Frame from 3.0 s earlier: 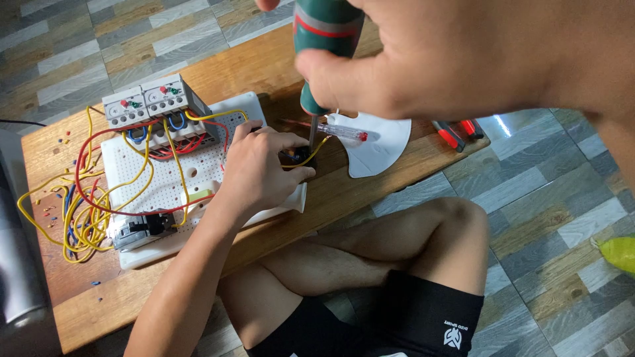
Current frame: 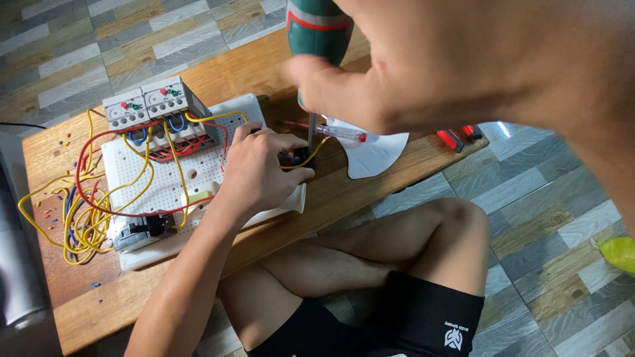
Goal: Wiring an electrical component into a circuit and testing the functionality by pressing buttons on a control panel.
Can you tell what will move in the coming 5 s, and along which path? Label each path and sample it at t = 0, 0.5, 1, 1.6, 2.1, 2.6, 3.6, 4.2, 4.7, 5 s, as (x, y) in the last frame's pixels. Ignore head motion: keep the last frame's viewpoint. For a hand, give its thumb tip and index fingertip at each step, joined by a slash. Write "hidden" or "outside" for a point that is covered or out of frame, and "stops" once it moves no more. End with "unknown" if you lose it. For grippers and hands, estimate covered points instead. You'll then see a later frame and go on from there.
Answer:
green and red screwdriver: hidden hidden outside (377, 89) (368, 101) (361, 99) stops
black round socket: (297, 156) (299, 155) (307, 158) (309, 157) (310, 158) (309, 150) (324, 132) (321, 139) (323, 142) (323, 144)
short yellow wire: (312, 156) (316, 155) (323, 157) (323, 159) (325, 157) (318, 149) (293, 125) (296, 143) (300, 156) (303, 157)
left hand: (305, 174)/(304, 150) (309, 175)/(307, 150) (312, 175)/(313, 149) (313, 177)/(311, 151) (317, 178)/(314, 148) (318, 173)/(310, 135) (269, 138)/(283, 131) (283, 161)/(286, 153) (292, 168)/(285, 173) (293, 170)/(286, 175)

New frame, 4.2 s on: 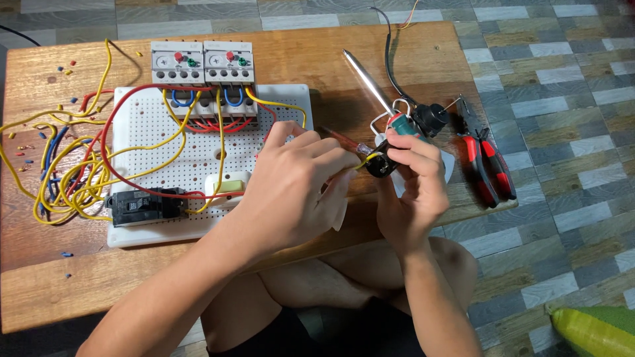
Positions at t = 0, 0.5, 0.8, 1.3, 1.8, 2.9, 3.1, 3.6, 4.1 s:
black round socket: (382, 160) (380, 162) (378, 165) (371, 170) (363, 180) (366, 176) stops
short yellow wire: (367, 160) (363, 173) (365, 176) (361, 180) (357, 182) (359, 164) (358, 168) (359, 170) (328, 181)
left hand: (346, 174)/(352, 167) (349, 183)/(340, 187) (349, 185)/(340, 189) (346, 193)/(335, 194) (333, 194)/(331, 185) (335, 178)/(337, 169) (338, 180)/(341, 172) (340, 184)/(341, 174) (339, 184)/(355, 165)
right hand: (369, 164)/(392, 152) (370, 170)/(386, 160) (369, 171)/(383, 163) (365, 176)/(372, 167) (363, 188)/(363, 171) (369, 195)/(362, 154) (365, 198)/(360, 156) (362, 198)/(356, 157) (366, 195)/(365, 149)

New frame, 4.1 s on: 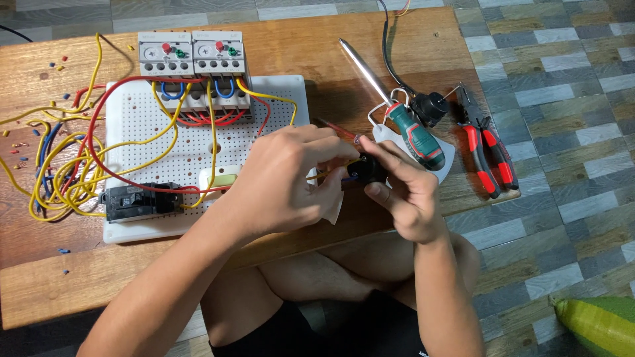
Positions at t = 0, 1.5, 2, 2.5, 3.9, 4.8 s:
short yellow wire: (322, 175) hidden hidden hidden (354, 157) (348, 158)
left hand: (333, 178)/(349, 158) (358, 160)/(351, 147) (358, 163)/(352, 144) (358, 163)/(354, 146) (336, 171)/(345, 158) (332, 170)/(344, 156)

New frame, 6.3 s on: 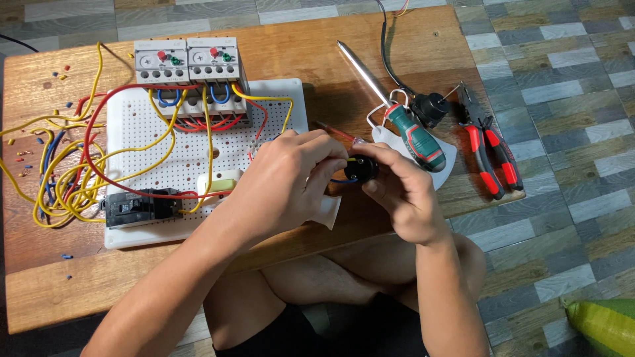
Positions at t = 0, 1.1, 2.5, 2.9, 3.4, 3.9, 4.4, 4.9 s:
black round socket: (360, 169) (362, 166) (360, 173) (360, 172) (359, 174) (360, 175) (363, 167) (352, 158)
short yellow wire: (350, 160) (355, 173) (351, 161) (351, 161) (352, 163) (351, 164) (338, 166) (330, 165)
left hand: (334, 167)/(338, 164) (336, 189)/(334, 178) (336, 169)/(330, 161) (338, 178)/(330, 166) (339, 174)/(334, 162) (342, 174)/(336, 165) (340, 172)/(344, 159) (333, 173)/(352, 145)
right hand: (368, 190)/(352, 151) (352, 187)/(365, 163) (355, 196)/(354, 155) (353, 195)/(353, 153) (352, 198)/(352, 155) (353, 201)/(353, 157) (357, 191)/(356, 149) (350, 172)/(363, 147)

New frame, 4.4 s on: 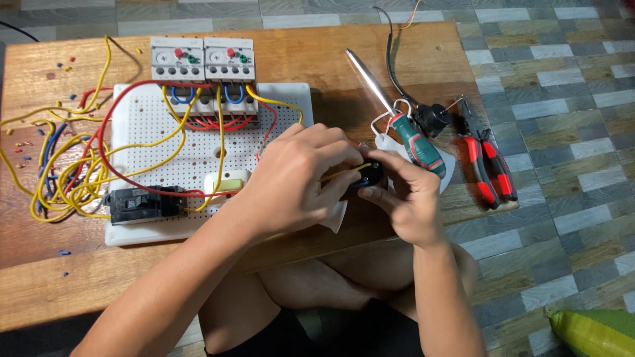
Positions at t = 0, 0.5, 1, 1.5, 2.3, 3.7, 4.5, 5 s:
green and red screwdriver: (400, 122) (400, 122) (400, 122) (400, 122) (539, 91) (535, 144) (531, 145) (528, 139)
black round socket: (368, 173) (359, 163) (355, 166) (351, 170) (349, 167) (347, 173) stops
left hand: (349, 177)/(353, 165) (341, 178)/(361, 151) (354, 184)/(365, 150) (350, 187)/(361, 152) (345, 185)/(357, 154) (343, 187)/(355, 163) (344, 191)/(357, 164) (345, 192)/(352, 170)
right hand: (360, 196)/(362, 155) (355, 178)/(369, 153) (359, 179)/(362, 167) (476, 160)/(487, 148) (608, 105)/outside (612, 155)/outside (608, 158)/outside (601, 167)/(610, 133)

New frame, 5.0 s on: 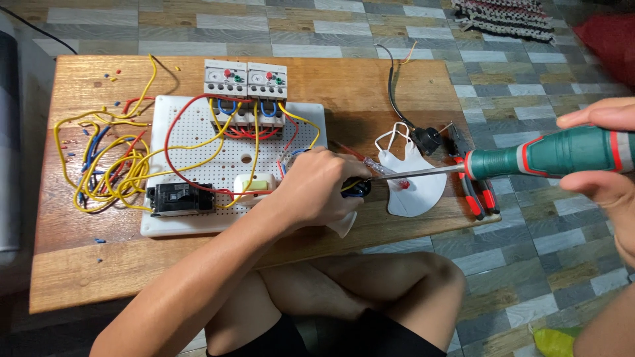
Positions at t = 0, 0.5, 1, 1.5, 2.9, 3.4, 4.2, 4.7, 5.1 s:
green and red screwdriver: (508, 162) (496, 138) (490, 130) (492, 138) (495, 141) (489, 126) (490, 137) (493, 134) (495, 140)
left hand: (352, 201)/(360, 181) (353, 197)/(356, 185) (349, 197)/(357, 181) (350, 198)/(353, 186) (352, 195)/(363, 170) (348, 193)/(365, 124) (345, 192)/(363, 122) stops
right hand: (566, 186)/(571, 158) (555, 119)/(545, 106) (569, 97)/(567, 68) (577, 114)/(580, 74) (537, 130)/(538, 121) (568, 98)/(552, 76) (527, 131)/(536, 120) (569, 111)/(560, 77) (571, 123)/(570, 81)

